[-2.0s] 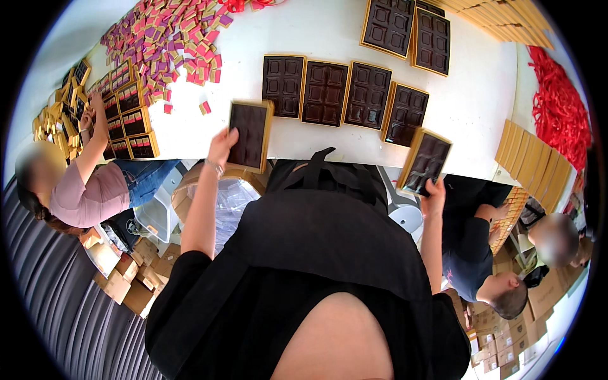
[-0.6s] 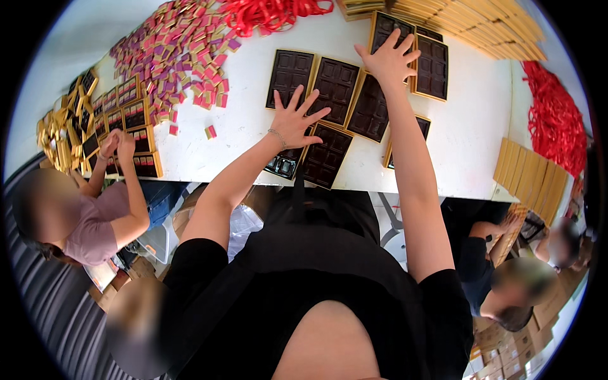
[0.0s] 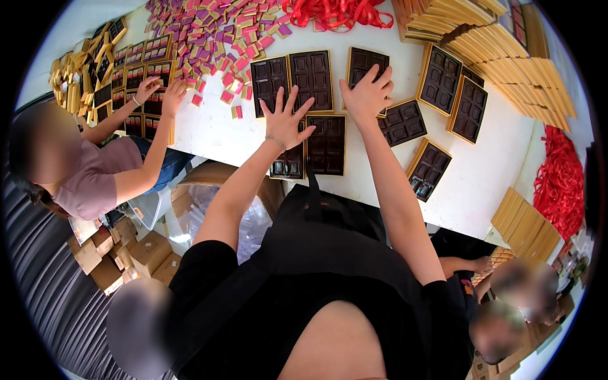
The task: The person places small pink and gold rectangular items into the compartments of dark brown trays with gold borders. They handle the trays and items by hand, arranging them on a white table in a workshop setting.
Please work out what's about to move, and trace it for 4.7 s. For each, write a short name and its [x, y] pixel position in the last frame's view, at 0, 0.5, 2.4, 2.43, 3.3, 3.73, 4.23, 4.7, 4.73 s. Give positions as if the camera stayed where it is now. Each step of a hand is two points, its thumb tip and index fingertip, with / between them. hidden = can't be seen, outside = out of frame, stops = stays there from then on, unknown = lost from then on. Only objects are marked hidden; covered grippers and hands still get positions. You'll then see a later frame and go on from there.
dark brown tray with gold border: [271, 85] [268, 77] [263, 73] [263, 73] [263, 73] [263, 73] [261, 67] [257, 78] [258, 80]
dark brown tray with gold border: [311, 81] [311, 72] [318, 69] [318, 69] [305, 70] [304, 67] [312, 53] [300, 56] [300, 57]
dark brown tray with gold border: [367, 76] [353, 75] [383, 64] [384, 66] [353, 65] stops
dark brown tray with gold border: hidden hidden [470, 106] [468, 104] [396, 97] [408, 90] stops
dark brown tray with gold border: hidden hidden [444, 81] [444, 81] [444, 81] [442, 74] [431, 81] [422, 84] [423, 86]
dark brown tray with gold border: [467, 109] [467, 109] [467, 109] [467, 109] [467, 109] [467, 109] [478, 101] [460, 100] [461, 104]
left hand: [312, 127]/[312, 100] [310, 120]/[311, 92] [391, 117]/[397, 80] [394, 121]/[399, 82] [319, 116]/[311, 85] [341, 126]/[339, 94] [296, 87]/[275, 64] [312, 100]/[302, 72] [314, 102]/[305, 74]
right hand: [343, 84]/[375, 67] [424, 100]/[458, 103] [400, 71]/[435, 60] [399, 71]/[433, 59] [397, 94]/[415, 78] [421, 85]/[438, 78] [459, 99]/[480, 100] [423, 111]/[434, 91] [420, 112]/[429, 92]

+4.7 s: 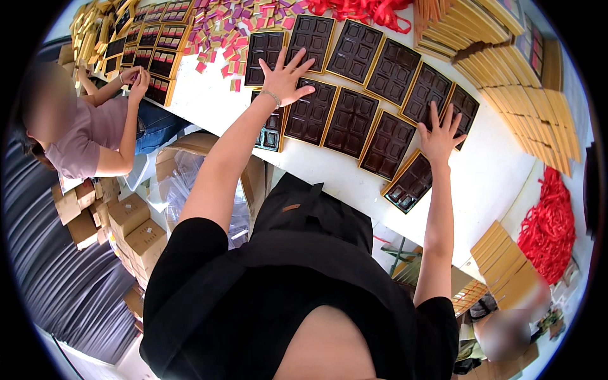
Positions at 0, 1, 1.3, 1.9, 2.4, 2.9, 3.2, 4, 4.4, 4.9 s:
dark brown tray with gold border: [269, 122] [262, 114] [291, 68] [308, 51] [313, 33] [315, 30] [315, 30] [324, 27] [329, 21] [329, 21]
dark brown tray with gold border: [310, 112] [310, 112] [310, 112] [288, 96] [292, 67] [295, 57] stops
dark brown tray with gold border: [265, 58] [303, 64] [352, 37] [369, 38] [380, 49] [398, 53] stops
dark brown tray with gold border: [310, 43] [349, 76] [360, 84] [351, 77] [356, 83] [367, 86] stops
dark brown tray with gold border: [351, 123] [351, 123] [351, 123] [351, 123] [351, 123] [292, 139] [300, 101] stops
dark brown tray with gold border: [410, 182] [410, 182] [410, 182] [410, 182] [410, 182] [410, 182] [410, 182] [427, 179] [409, 177] [411, 174]
dark brown tray with gold border: [354, 50] [354, 50] [354, 50] [386, 109] [368, 124] stops
dark brown tray with gold border: [388, 145] [388, 145] [388, 145] [388, 145] [388, 145] [367, 186] [361, 176] [347, 163] stops
dark brown tray with gold border: [427, 95] [485, 150] stops
dark brown tray with gold border: [461, 114] [499, 173] stops
bunch of red ribbons: [359, 11] [359, 11] [359, 11] [359, 11] [359, 11] [359, 11] [359, 11] [359, 11] outside outside
left hand: [314, 89]/[312, 60] [304, 105]/[291, 81] [350, 81]/[353, 54] [318, 94]/[302, 68] [330, 77]/[339, 50] [292, 171]/[307, 147] [299, 109]/[318, 75] [338, 71]/[335, 36] [387, 13]/outside unknown
right hand: [419, 121]/[433, 103] [338, 118]/[344, 89] [339, 117]/[350, 96] [368, 68]/[378, 41] [372, 76]/[382, 62] [360, 175]/[373, 153] [350, 175]/[362, 152] [395, 180]/[427, 185] [391, 203]/[416, 181] [406, 199]/[413, 163]

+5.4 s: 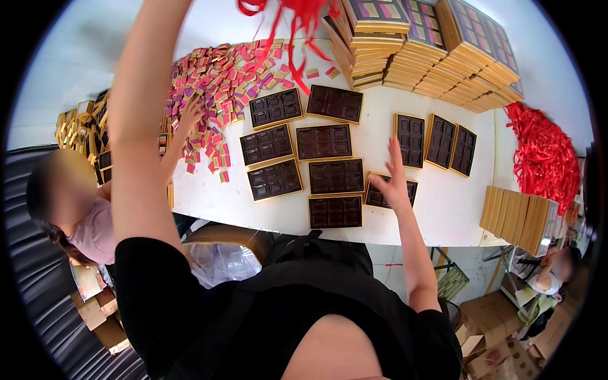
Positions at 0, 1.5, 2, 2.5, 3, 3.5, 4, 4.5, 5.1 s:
dark brown tray with gold border: [409, 141] [409, 141] [409, 141] [409, 141] [409, 141] [409, 141] [409, 141] [408, 142] [382, 116]
bunch of red ribbons: [290, 14] hidden hidden hidden outside [420, 7] [391, 68] [417, 12] [417, 12]

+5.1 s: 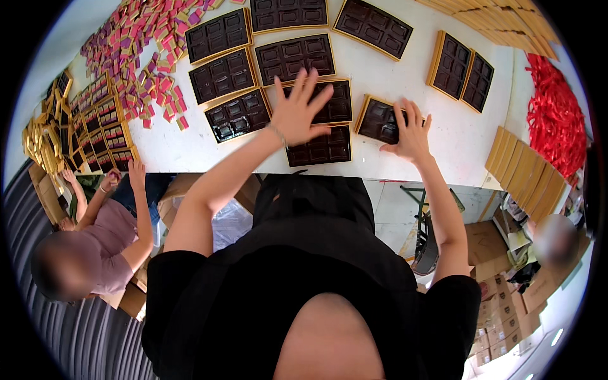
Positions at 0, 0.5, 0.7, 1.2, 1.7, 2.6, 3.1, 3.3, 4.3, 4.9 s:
dark brown tray with gold border: [218, 35] [218, 35] [218, 35] [218, 35] [218, 35] [210, 34] [210, 49] stops
dark brown tray with gold border: [237, 115] [237, 115] [237, 115] [237, 115] [237, 107] [226, 122] stops
dark brown tray with gold border: [384, 121] [275, 153] [270, 152] [246, 150] [235, 156] stops
dark brown tray with gold border: [373, 27] [373, 27] [373, 27] [373, 27] [373, 27] [373, 27] [344, 21] stops
dark brown tray with gold border: [449, 66] [449, 66] [457, 64] [383, 71] [385, 61] [374, 57] [353, 68] stops
dark brown tray with gold border: [477, 82] [477, 82] [477, 82] [477, 82] [468, 104] [364, 112] stops
pink and gold wrapped chocolate: hidden hidden hidden hidden hidden outside outside outside [256, 19] [253, 19]
pink and gold wrapped chocolate: hidden hidden hidden hidden hidden outside outside outside [273, 14] [273, 12]
left hand: [326, 122]/[325, 81] [260, 162]/[252, 132] [248, 154]/[249, 133] [235, 146]/[238, 131] [256, 130]/[250, 109] [242, 40]/[228, 17] [242, 51]/[235, 31] [238, 2]/outside [265, 37]/[260, 12] outside
right hand: [386, 140]/[398, 99] [352, 116]/[362, 78] [432, 63]/[457, 60] [394, 100]/[383, 80] [451, 115]/[468, 108] [358, 53]/[361, 26] [340, 23]/[331, 7] outside [289, 39]/[283, 14] outside

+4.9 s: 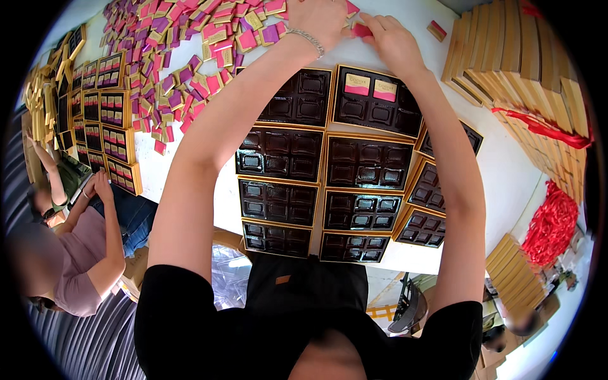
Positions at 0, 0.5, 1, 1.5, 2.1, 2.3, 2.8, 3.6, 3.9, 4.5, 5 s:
pink and gold wrapped chocolate: [362, 29] [427, 76] [413, 99] [410, 89] stops
pink and gold wrapped chocolate: [349, 9] [296, 44] [309, 80] [316, 80] [309, 77] stops
pink and gold wrapped chocolate: hidden [313, 36] [313, 36] [313, 36] [313, 36] [313, 36] [267, 43] [252, 80] stops
pink and gold wrapped chocolate: hidden hidden hidden hidden hidden [346, 6] [345, 21] [277, 81] stops
pink and gold wrapped chocolate: hidden hidden hidden hidden hidden hidden hidden hidden hidden [328, 21] [298, 144]
left hand: [339, 20]/[332, 13] [311, 46]/[310, 29] [314, 86]/[299, 64] [335, 128]/[315, 75] [339, 129]/[323, 79] [311, 72]/[315, 44] [275, 41]/[267, 34] [282, 118]/[266, 74] [280, 107]/[263, 62] [276, 1]/outside [246, 141]/[254, 132]
right hand: [369, 34]/[364, 20] [431, 72]/[424, 59] [426, 100]/[433, 101] [407, 116]/[413, 85] [394, 117]/[408, 81] [405, 81]/[409, 63] [355, 15]/[350, 11] [286, 118]/[285, 78] [323, 27]/[319, 10] [329, 22]/[322, 9] [310, 151]/[298, 146]

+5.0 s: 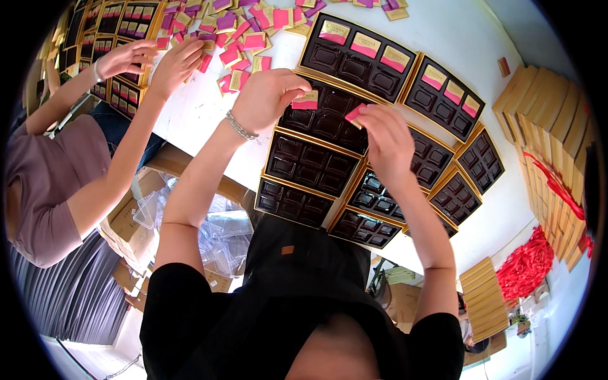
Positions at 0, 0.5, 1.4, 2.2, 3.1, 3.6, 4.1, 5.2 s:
pink and gold wrapped chocolate: [357, 116] [355, 106] [339, 97] [340, 95] [337, 102] stops
pink and gold wrapped chocolate: hidden hidden [276, 123] [298, 143] [293, 141] stops
pink and gold wrapped chocolate: hidden hidden hidden hidden [278, 171] [280, 187] stops
pink and gold wrapped chocolate: hidden hidden hidden [240, 103] [240, 103] [240, 103] [240, 103] [285, 179]
left hand: [296, 93]/[309, 87] [319, 130]/[314, 88] [287, 131]/[276, 111] [296, 164]/[295, 136] [272, 180]/[273, 171] [272, 203]/[278, 188] [236, 137]/[233, 121] [280, 160]/[281, 151]
right hand: [366, 127]/[361, 118] [355, 116]/[359, 96] [349, 107]/[342, 91] [339, 124]/[344, 89] [328, 155]/[332, 142] [320, 172]/[321, 150] [283, 137]/[277, 122] [371, 122]/[370, 115]

